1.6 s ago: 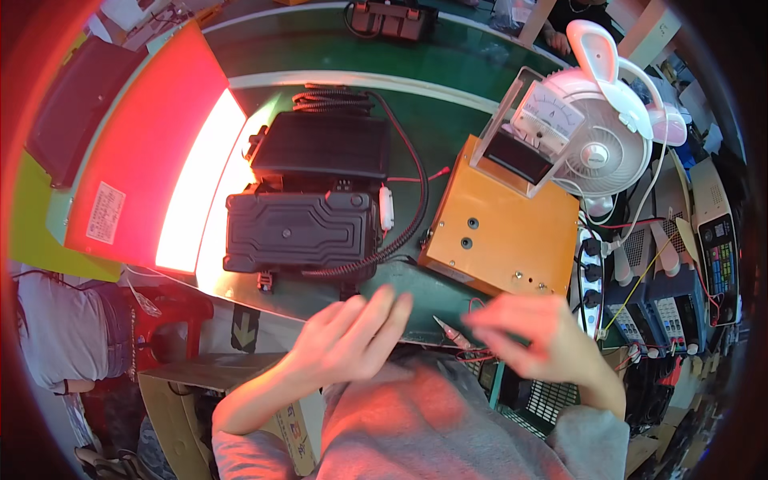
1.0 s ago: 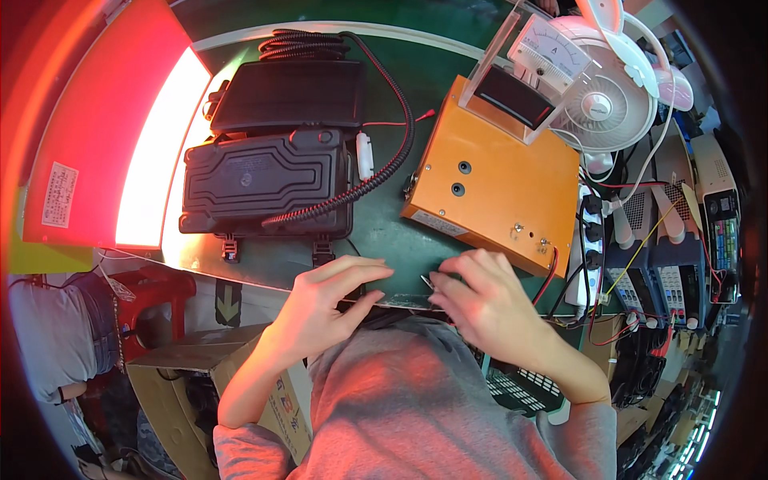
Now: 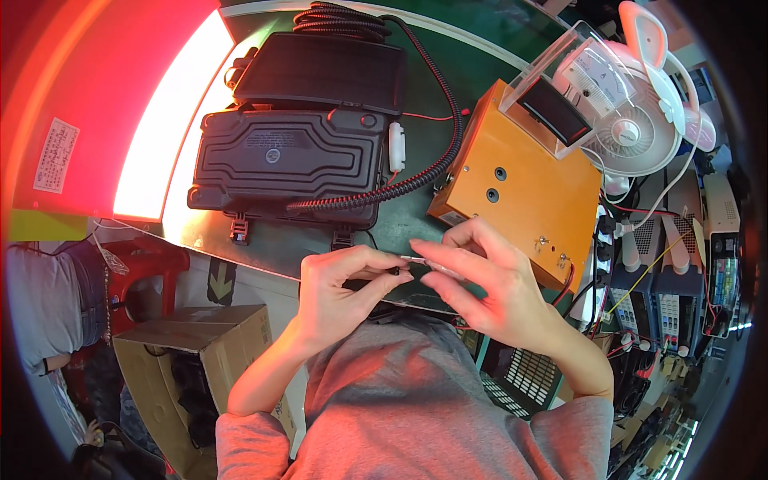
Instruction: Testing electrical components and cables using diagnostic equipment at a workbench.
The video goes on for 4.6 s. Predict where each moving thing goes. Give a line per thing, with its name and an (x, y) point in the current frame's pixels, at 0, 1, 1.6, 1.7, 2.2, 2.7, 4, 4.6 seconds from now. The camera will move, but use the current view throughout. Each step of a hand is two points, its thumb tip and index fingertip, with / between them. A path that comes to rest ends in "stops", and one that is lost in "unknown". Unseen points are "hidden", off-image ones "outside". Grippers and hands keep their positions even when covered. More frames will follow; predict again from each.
beige alligator test clip: (432, 265) (422, 266) (454, 235) stops
pink alligator test clip: (464, 292) (464, 292) (464, 292) (464, 292) (474, 300) (483, 307) (448, 305) (490, 327)
red wire with white fuse holder: (397, 146) (397, 146) (397, 146) (402, 155) (420, 191) (369, 284) (348, 275) (406, 314)
left hand: (400, 273)/(401, 260) (407, 269)/(416, 252) (416, 206)/(432, 154) (413, 177)/(421, 120) (393, 191)/(387, 152) (442, 325)/(451, 305) (419, 306)/(436, 296) (392, 301)/(399, 283)
right hand: (436, 277)/(425, 247) (442, 286)/(437, 272) (494, 339)/(497, 327) (460, 338)/(463, 318) (445, 324)/(442, 306) (476, 311)/(473, 293) (461, 319)/(459, 293) (491, 325)/(494, 294)

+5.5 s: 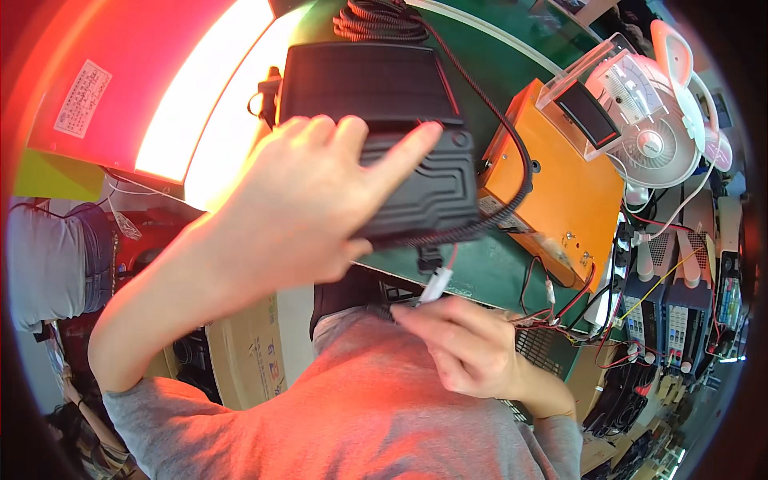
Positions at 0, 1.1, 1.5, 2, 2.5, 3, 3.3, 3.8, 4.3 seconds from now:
black case with solar panel: (366, 138) (386, 149) (378, 149) (387, 143) (380, 151) (376, 157) stops
coiled black corrugated cable: (379, 22) (379, 22) (379, 22) (396, 14) (656, 223) (662, 193) (599, 175) (596, 127) (561, 136)
left hand: (339, 233)/(428, 133) (367, 246)/(479, 170) (365, 257)/(464, 177) (369, 248)/(478, 174) (372, 249)/(467, 170) (581, 227)/(600, 8) (562, 109)/(655, 74) (580, 91)/(591, 61) (554, 112)/(570, 82)
right hand: (419, 341)/(400, 309) (468, 318)/(459, 295) (458, 80)/(449, 65) outside (639, 198)/(629, 137) (661, 157)/(670, 76) (679, 212)/(668, 140) (578, 232)/(578, 209) (539, 265)/(566, 228)

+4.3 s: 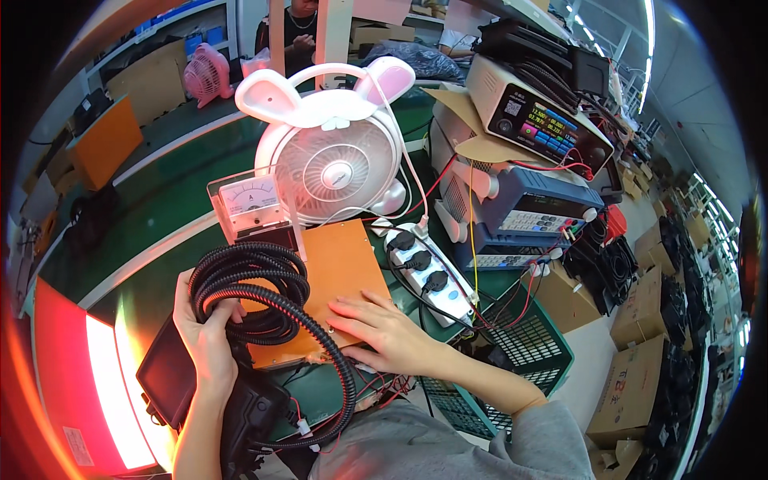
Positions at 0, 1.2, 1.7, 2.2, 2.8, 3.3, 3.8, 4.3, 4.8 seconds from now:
coiled black corrugated cable: (252, 294) (257, 275) (297, 278) (328, 300) (322, 305) (329, 319) (327, 310) (320, 296) (231, 238)
left hand: (228, 295)/(215, 270) (245, 268)/(224, 256) (279, 269)/(261, 242) (298, 293)/(296, 268) (299, 302)/(291, 282) (308, 318)/(293, 299) (306, 308)/(290, 291) (304, 297)/(285, 282) (203, 237)/(191, 221)
right hand: (349, 352)/(332, 318) (275, 468)/(288, 456) (383, 289)/(381, 268) (385, 299)/(378, 280) (380, 339)/(375, 316) (377, 346)/(371, 314) (370, 348)/(365, 312) (363, 349)/(351, 331) (364, 343)/(343, 301)

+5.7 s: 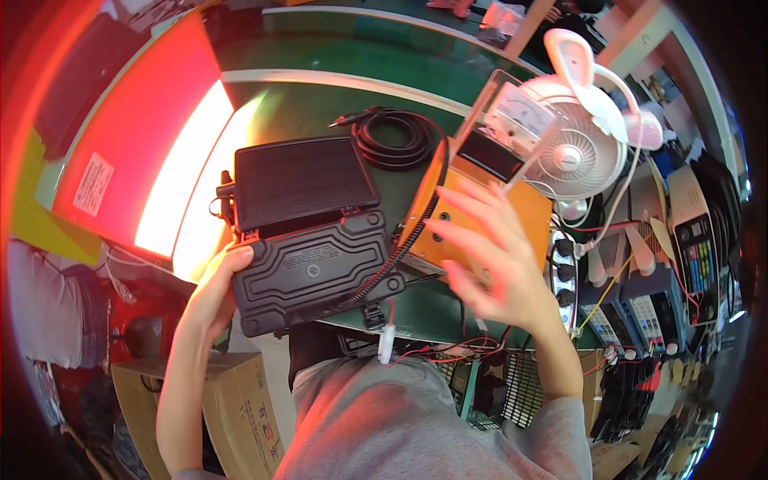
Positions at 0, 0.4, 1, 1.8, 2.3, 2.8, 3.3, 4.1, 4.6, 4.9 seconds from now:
black case with solar panel: (312, 234) (236, 213) (221, 185) (268, 228) stops
beige alligator test clip: hidden hidden (418, 303) (418, 303) (418, 303) (418, 303) (431, 276) (416, 292) stops
pink alligator test clip: hidden hidden hidden (424, 305) (425, 295) hidden hidden (446, 345) (430, 336) (450, 337)
red wire with white fuse holder: (386, 343) (386, 343) (386, 343) (386, 343) (386, 343) (386, 343) (419, 256) (379, 321) (353, 289) (346, 272)
left hand: (253, 249)/(258, 232) (174, 246)/(196, 231) (157, 195)/(169, 187) (186, 262)/(196, 247) (377, 281)/(385, 250) (394, 282)/(396, 263) (411, 269)/(416, 248) (373, 259)/(380, 233) (356, 248)/(368, 224) (338, 257)/(354, 227)
right hand: (457, 260)/(443, 220) (390, 252)/(371, 204) (355, 210)/(334, 165) (410, 336)/(415, 320) (408, 300)/(411, 283) (438, 318)/(446, 295) (443, 294)/(450, 258) (426, 359)/(449, 336) (420, 338)/(427, 327) (447, 338)/(449, 334)

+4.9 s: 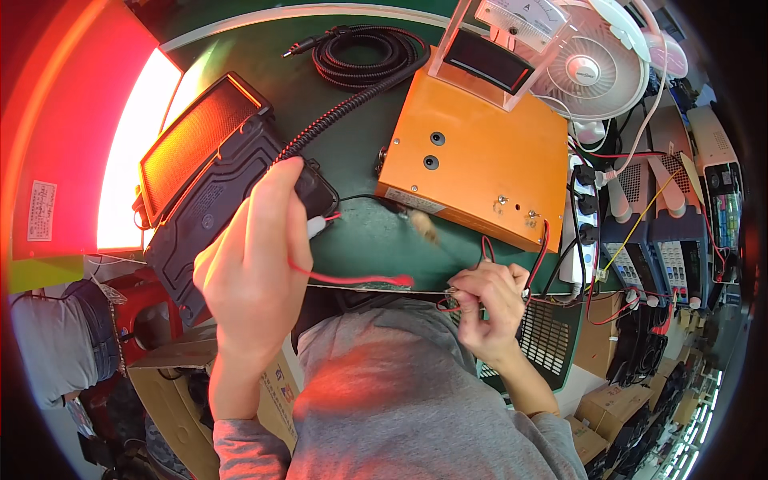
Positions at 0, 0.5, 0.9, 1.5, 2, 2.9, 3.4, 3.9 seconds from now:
black case with solar panel: (222, 190) (222, 190) (222, 190) (216, 178) (177, 65) outside stops
coiled black corrugated cable: (364, 58) (364, 58) (364, 58) (357, 53) (334, 25) outside stops
beige alligator test clip: (421, 223) (410, 213) (414, 223) (379, 227) stops
pink alligator test clip: (456, 289) (447, 290) (439, 290) (426, 291) stops
red wire with white fuse holder: (310, 229) (218, 79) outside stops
left hand: (297, 212)/(307, 170) (368, 282)/(385, 242) (383, 232)/(382, 214) (243, 277)/(184, 190) (159, 114)/(167, 77) (310, 45)/(316, 31) (346, 280)/(334, 269) (286, 316)/(299, 296)
right hand: (453, 290)/(455, 286) (423, 254)/(424, 219) (426, 244)/(426, 229) (351, 102)/(371, 55) outside (445, 262)/(404, 194) (427, 328)/(417, 306) (438, 280)/(434, 267)

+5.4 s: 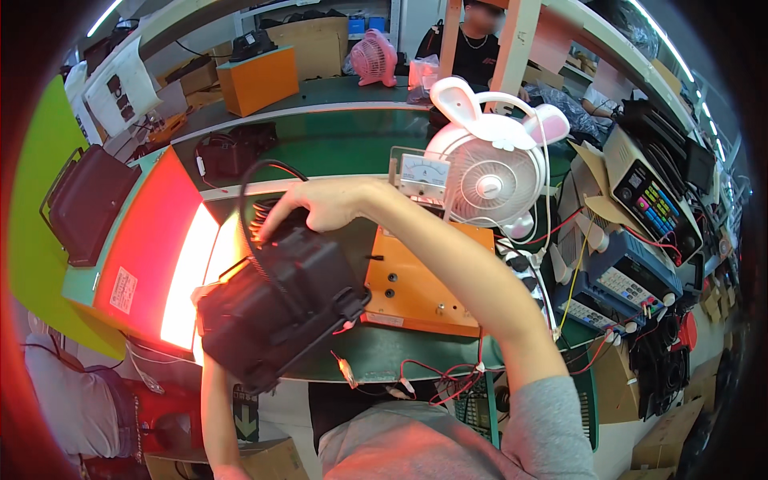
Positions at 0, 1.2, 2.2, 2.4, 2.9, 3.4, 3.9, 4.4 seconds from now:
black case with solar panel: (282, 306) (280, 270) (275, 291) stops
coiled black corrugated cable: (274, 218) (271, 203) (271, 203) (271, 203) (271, 203) (271, 203) (271, 203) hidden
left hand: (229, 307)/(223, 286) (254, 300)/(282, 250) (281, 357)/(280, 323) (278, 362)/(280, 348) (335, 355)/(339, 340) (325, 361)/(321, 348) (334, 361)/(332, 353) (335, 362)/(334, 353)
right hand: (309, 228)/(258, 240) (420, 387)/(406, 373) (369, 366)/(349, 347) (405, 364)/(382, 346) (393, 436)/(374, 426) (348, 386)/(343, 365) (359, 368)/(352, 352) (366, 365)/(357, 354)

